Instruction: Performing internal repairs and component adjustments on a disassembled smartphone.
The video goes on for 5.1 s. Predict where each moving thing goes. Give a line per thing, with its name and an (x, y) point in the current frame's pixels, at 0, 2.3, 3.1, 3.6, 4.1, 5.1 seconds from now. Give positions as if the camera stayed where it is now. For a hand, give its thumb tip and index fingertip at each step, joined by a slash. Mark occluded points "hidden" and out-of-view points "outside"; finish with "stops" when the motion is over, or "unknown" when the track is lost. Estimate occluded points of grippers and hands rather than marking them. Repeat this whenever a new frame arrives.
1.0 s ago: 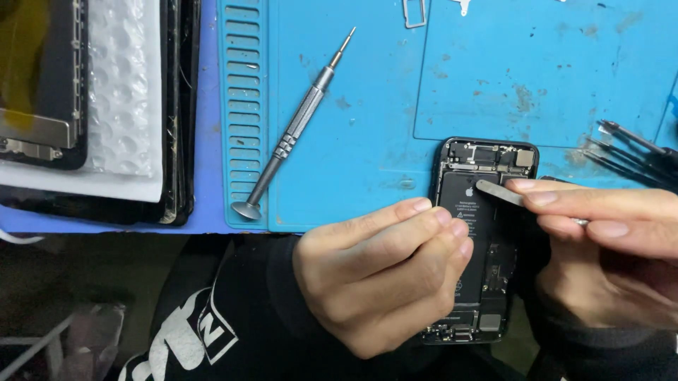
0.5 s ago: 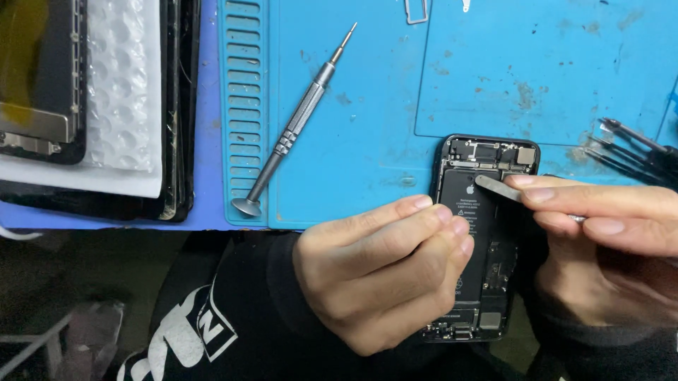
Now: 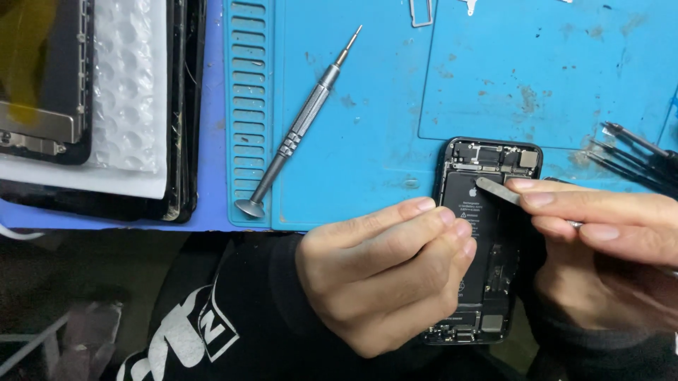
opened black smartphone: (482, 241) (503, 265) (501, 251) (482, 227) (484, 218) (479, 220)
flat-bladed metal pry tool: (561, 214) outside hidden hidden hidden hidden
black curved-tip tweezers: hidden outside (638, 206) (604, 189) (561, 214) (552, 209)
left hand: (435, 240)/(446, 251) (466, 265)/(488, 261) (447, 252)/(458, 262) (441, 224)/(431, 256) (428, 226)/(430, 250) (425, 229)/(429, 255)

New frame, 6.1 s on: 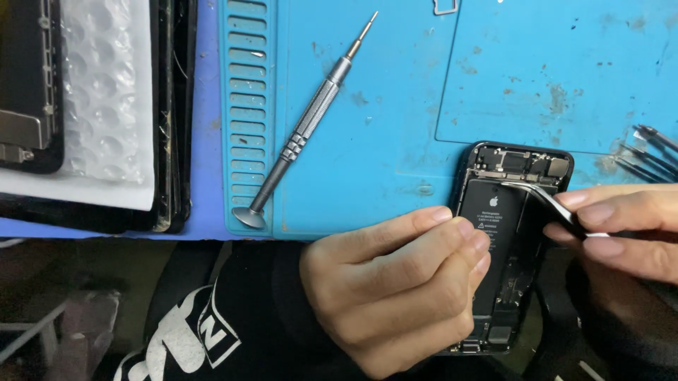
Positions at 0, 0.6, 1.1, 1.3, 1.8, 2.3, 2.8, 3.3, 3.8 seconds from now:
opened black smartphone: (506, 248) (505, 252) (510, 257) (508, 261) (505, 263) (510, 267) (503, 269) (499, 274) (494, 271)
black curved-tip tweezers: (577, 229) (562, 236) (576, 238) (585, 226) (579, 244) (569, 241) (590, 215) (590, 217) (577, 218)
left hand: (446, 251)/(445, 279) (447, 252)/(438, 284) (452, 251)/(442, 287) (444, 250)/(445, 283) (458, 253)/(445, 286) (450, 257)/(446, 291) (446, 254)/(438, 290) stops
right hand: (610, 245)/(607, 226) (587, 249)/(571, 228) (554, 218)/(568, 208) (581, 215)/(587, 212) (596, 260)/(623, 256) (592, 257)/(587, 233) (582, 223)/(633, 220) (566, 214)/(624, 207) (566, 211)/(617, 211)

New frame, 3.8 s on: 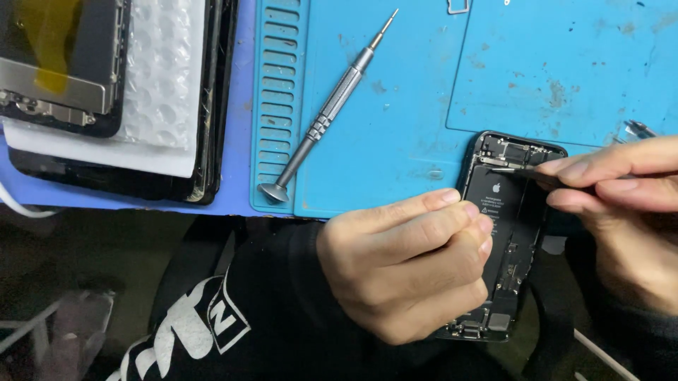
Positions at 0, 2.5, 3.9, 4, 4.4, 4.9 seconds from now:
opened black smartphone: (506, 236) (559, 247) (511, 205) stops
black curved-tip tweezers: (577, 188) outside (598, 163) (598, 161) (599, 156) (601, 152)
left hand: (463, 226)/(453, 256) (500, 244)/(549, 234) (450, 230)/(466, 212) (445, 235)/(462, 214) (448, 238)/(462, 215) (452, 237)/(470, 210)
right hand: (563, 200)/(609, 197) outside (582, 172)/(615, 178) (587, 169)/(618, 172) (587, 161)/(614, 161) (591, 159)/(625, 164)

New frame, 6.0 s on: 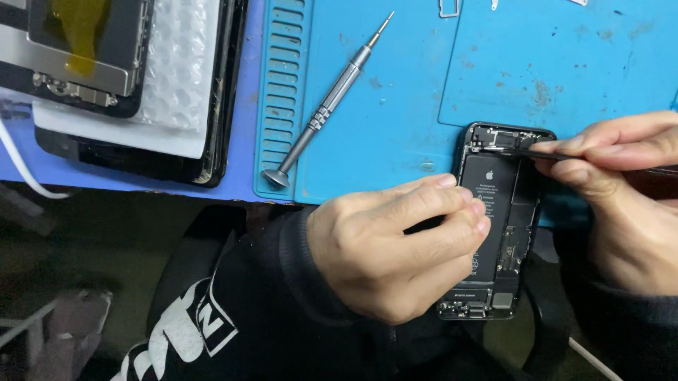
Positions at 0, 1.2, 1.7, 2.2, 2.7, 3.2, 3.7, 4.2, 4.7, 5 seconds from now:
opened black smartphone: (495, 221) (561, 262) (559, 271) (544, 273) (532, 269) (502, 241) (492, 233) stops
black curved-tip tweezers: (581, 161) hidden outside outside hidden hidden hidden hidden hidden hidden
black straight tweezers: (638, 187) (638, 187) (638, 187) (641, 204) (662, 209) (573, 196) (559, 190) (560, 185) stops
blue and black handled screwdriver: (668, 182) (668, 182) (668, 182) (668, 182) outside outside stops
left hand: (447, 242)/(465, 225) (499, 275)/(561, 253) (503, 283)/(559, 262) (490, 272)/(552, 261) (483, 268)/(524, 251) (469, 258)/(492, 231) (468, 245)/(484, 223) (463, 245)/(482, 229) stops
right hand: (568, 168)/(606, 176) outside outside outside (667, 214)/(677, 188) (581, 209)/(576, 177) (572, 199)/(561, 171) (573, 197)/(559, 171) (566, 195)/(555, 166) (567, 199)/(553, 165)

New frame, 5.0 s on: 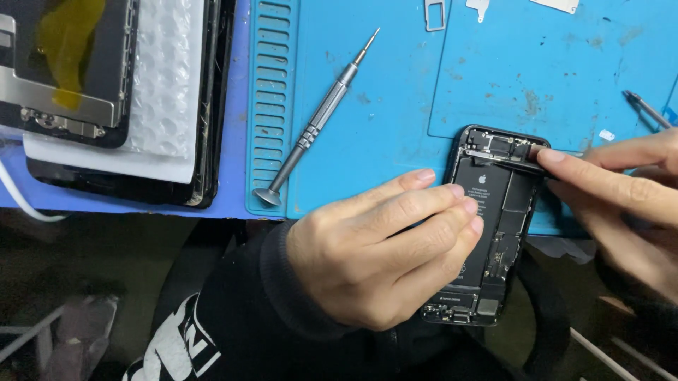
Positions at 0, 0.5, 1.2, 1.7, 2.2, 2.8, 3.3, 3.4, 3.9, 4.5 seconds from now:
black straight tweezers: (553, 175) (553, 174) (587, 166) (567, 172) (567, 174) (559, 176) (566, 183) (566, 181) (561, 174) (559, 172)
right hand: (560, 189)/(545, 155) (561, 193)/(541, 154) (589, 188)/(574, 148) (575, 181)/(567, 144) (584, 180)/(596, 164) (564, 186)/(569, 165) (572, 196)/(578, 173) (573, 192)/(576, 172) (565, 185)/(570, 165) (562, 186)/(552, 168)

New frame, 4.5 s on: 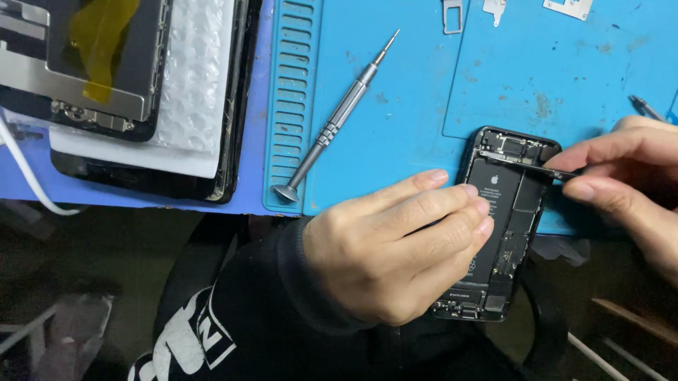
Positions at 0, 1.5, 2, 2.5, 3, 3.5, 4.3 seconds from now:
opened black smartphone: (496, 224) (619, 309) outside (636, 277) (627, 276) (660, 289) (652, 282)
black straight tweezers: (566, 175) (662, 216) outside outside outside (657, 219) outside
left hand: (465, 243)/(485, 220) (664, 230)/(672, 179) outside (652, 167)/outside (637, 169)/outside outside outside
right hand: (570, 189)/(561, 170) (676, 237)/(660, 207) outside outside outside outside/(677, 201) outside

